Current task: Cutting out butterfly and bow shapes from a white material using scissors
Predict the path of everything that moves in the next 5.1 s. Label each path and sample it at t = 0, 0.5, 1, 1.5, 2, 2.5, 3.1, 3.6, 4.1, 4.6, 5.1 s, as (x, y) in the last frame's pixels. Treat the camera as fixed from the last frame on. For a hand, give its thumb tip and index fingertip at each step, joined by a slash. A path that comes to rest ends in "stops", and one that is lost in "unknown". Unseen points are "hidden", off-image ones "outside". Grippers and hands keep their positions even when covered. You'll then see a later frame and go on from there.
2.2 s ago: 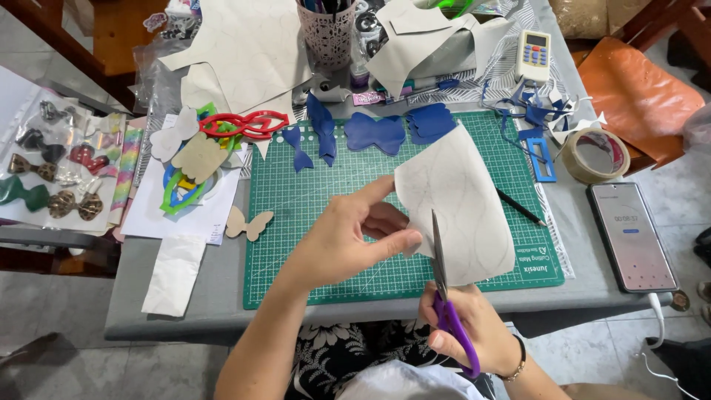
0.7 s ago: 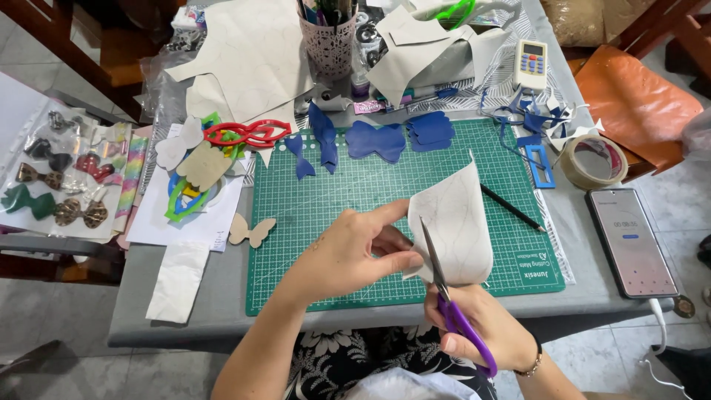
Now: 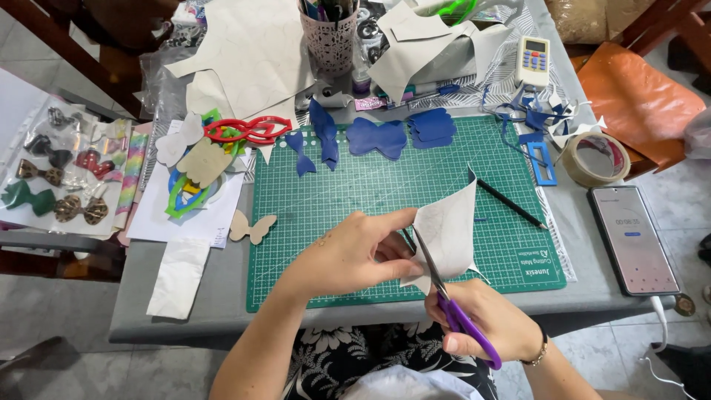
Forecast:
purple-handled scissors: (444, 297) (446, 300) (448, 297) (438, 295) (439, 298) (437, 299) (453, 306) (449, 307) (453, 307) (461, 303) (455, 295)
white sheet with traced bow outlines: (447, 233) (445, 237) (436, 222) (446, 226) (452, 227) (452, 230) (474, 233) (480, 232) (486, 230) (491, 241) (491, 248)
left hand: (423, 274)/(435, 238) (421, 280)/(434, 245) (428, 257)/(420, 231) (432, 253)/(431, 255) (433, 257)/(429, 259) (433, 252)/(427, 253) (443, 244)/(438, 252) (439, 249)/(435, 258) (439, 249)/(435, 258) (447, 252)/(442, 260) (439, 246)/(434, 264)
right hand: (448, 344)/(448, 325) (443, 344)/(453, 329) (438, 337)/(454, 328) (423, 334)/(432, 326) (425, 334)/(429, 327) (418, 333)/(427, 329) (443, 343)/(439, 327) (440, 345)/(427, 340) (448, 340)/(438, 336) (460, 335)/(445, 327) (447, 336)/(443, 332)

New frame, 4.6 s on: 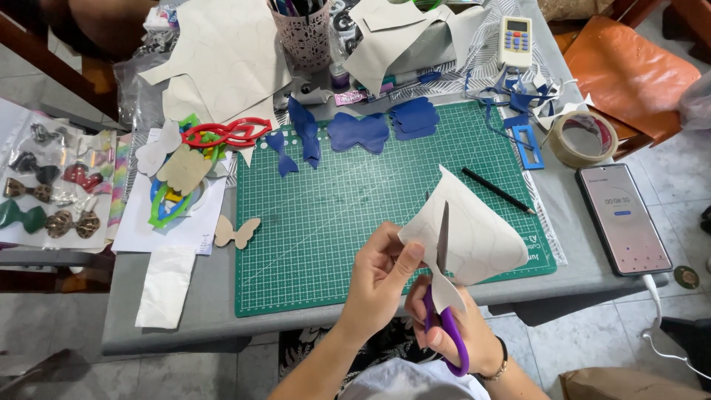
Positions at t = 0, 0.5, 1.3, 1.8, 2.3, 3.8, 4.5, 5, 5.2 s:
white sheet with traced bow outlines: (463, 233) (461, 240) (454, 246) (448, 251) (404, 262) (359, 287) (367, 285) (383, 288) (384, 287)
left hand: (419, 247)/(417, 255) (410, 242)/(409, 260) (413, 247)/(408, 268) (423, 256)/(419, 262) (398, 245)/(402, 248) (381, 255)/(382, 264) (383, 257)/(383, 269) (394, 265)/(392, 275) (394, 264)/(392, 277)
right hand: (433, 331)/(425, 322) (422, 332)/(424, 326) (428, 334)/(437, 326) (419, 330)/(435, 328) (434, 348)/(435, 333) (437, 360)/(451, 341) (432, 356)/(448, 344) (437, 363)/(400, 289) (436, 358)/(428, 333)

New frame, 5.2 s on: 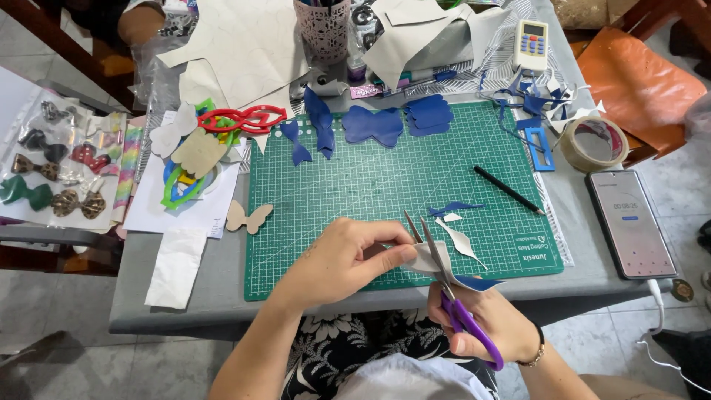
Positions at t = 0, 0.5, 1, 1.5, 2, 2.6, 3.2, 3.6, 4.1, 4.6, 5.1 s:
purple-handled scissors: (449, 293) (424, 294) (407, 278) (408, 241) (446, 236) (500, 258) (498, 271) (447, 277) (458, 233) (455, 295) (433, 294)
white sheet with traced bow outlines: (430, 261) (426, 248) (407, 240) (346, 226) (346, 226) (346, 226) (368, 240) (332, 206) (354, 234) (355, 216) (383, 219)
small bow cutout, blue with white back: hidden hidden hidden (369, 216) (371, 219) (329, 176) (294, 141) stops
left hand: (415, 252)/(411, 266) (405, 260)/(409, 269) (388, 245)/(392, 258) (363, 216)/(374, 222) (365, 218)/(371, 210) (295, 135)/(299, 132) (385, 236)/(379, 199) (347, 200)/(346, 201) (375, 256)/(373, 228) (396, 242)/(392, 228) (416, 255)/(400, 247)
right hand: (454, 346)/(441, 324) (424, 336)/(411, 330) (398, 313)/(400, 316) (394, 263)/(402, 281) (424, 260)/(432, 276) (469, 276)/(474, 291) (467, 294)/(475, 305) (417, 305)/(410, 300) (420, 263)/(405, 240) (441, 332)/(442, 336) (422, 337)/(426, 325)

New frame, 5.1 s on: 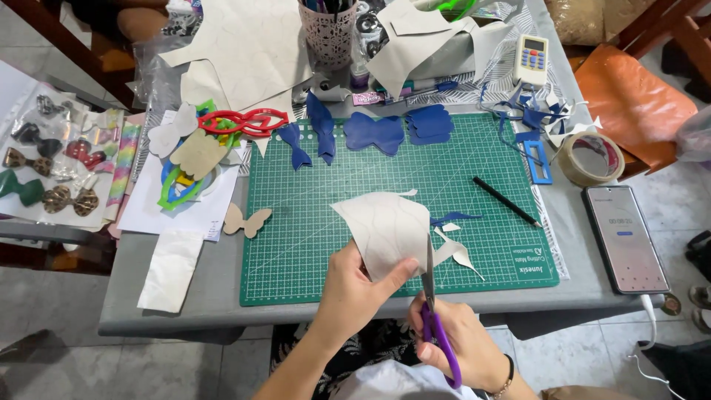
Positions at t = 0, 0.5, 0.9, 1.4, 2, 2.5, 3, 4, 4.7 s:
purple-handled scissors: (430, 304) (430, 304) (432, 306) (437, 307) (437, 307) (439, 307) (440, 308) (443, 309) (447, 312)
white sheet with traced bow outlines: (387, 231) (390, 233) (391, 234) (390, 229) (384, 228) (386, 230) (388, 225) (399, 228) (401, 235)
left hand: (415, 265)/(398, 256) (418, 268)/(395, 261) (419, 269)/(401, 262) (427, 269)/(414, 260) (424, 271)/(411, 273) (425, 278)/(411, 278) (419, 276)/(400, 252) (419, 272)/(402, 247) (417, 278)/(402, 247)
right hand: (419, 348)/(422, 335) (415, 344)/(423, 334) (416, 344)/(427, 336) (425, 345)/(426, 338) (429, 344)/(427, 340) (431, 345)/(427, 339) (432, 348)/(432, 345) (437, 353)/(437, 344) (438, 355)/(445, 346)

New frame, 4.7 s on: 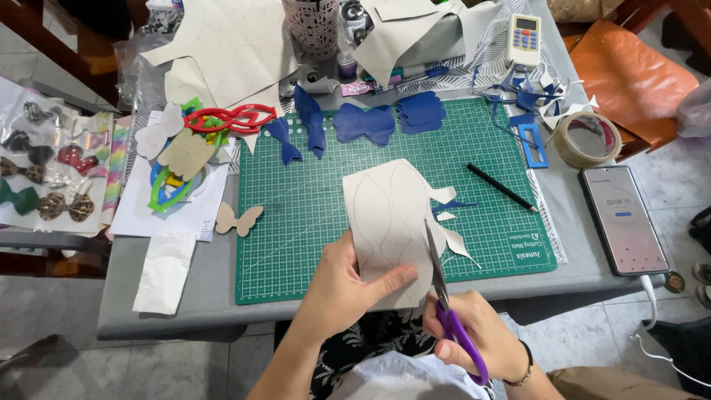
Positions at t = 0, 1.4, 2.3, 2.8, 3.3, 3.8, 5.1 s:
purple-handled scissors: (444, 303) (448, 303) (458, 314) (459, 326) (458, 319) (450, 257) (449, 269)
white sheet with traced bow outlines: (389, 229) (410, 243) (418, 257) (416, 258) (421, 254) (431, 277) (421, 277)
left hand: (412, 270)/(397, 239) (422, 279)/(410, 228) (431, 263)/(383, 293) (429, 265)/(383, 297) (432, 243)/(398, 272) (434, 254)/(428, 265) (431, 255)/(420, 273)
right hand: (436, 348)/(445, 337) (445, 350)/(454, 334) (428, 334)/(451, 332) (426, 333)/(460, 328) (429, 333)/(453, 331) (437, 376)/(455, 366) (423, 333)/(451, 323)

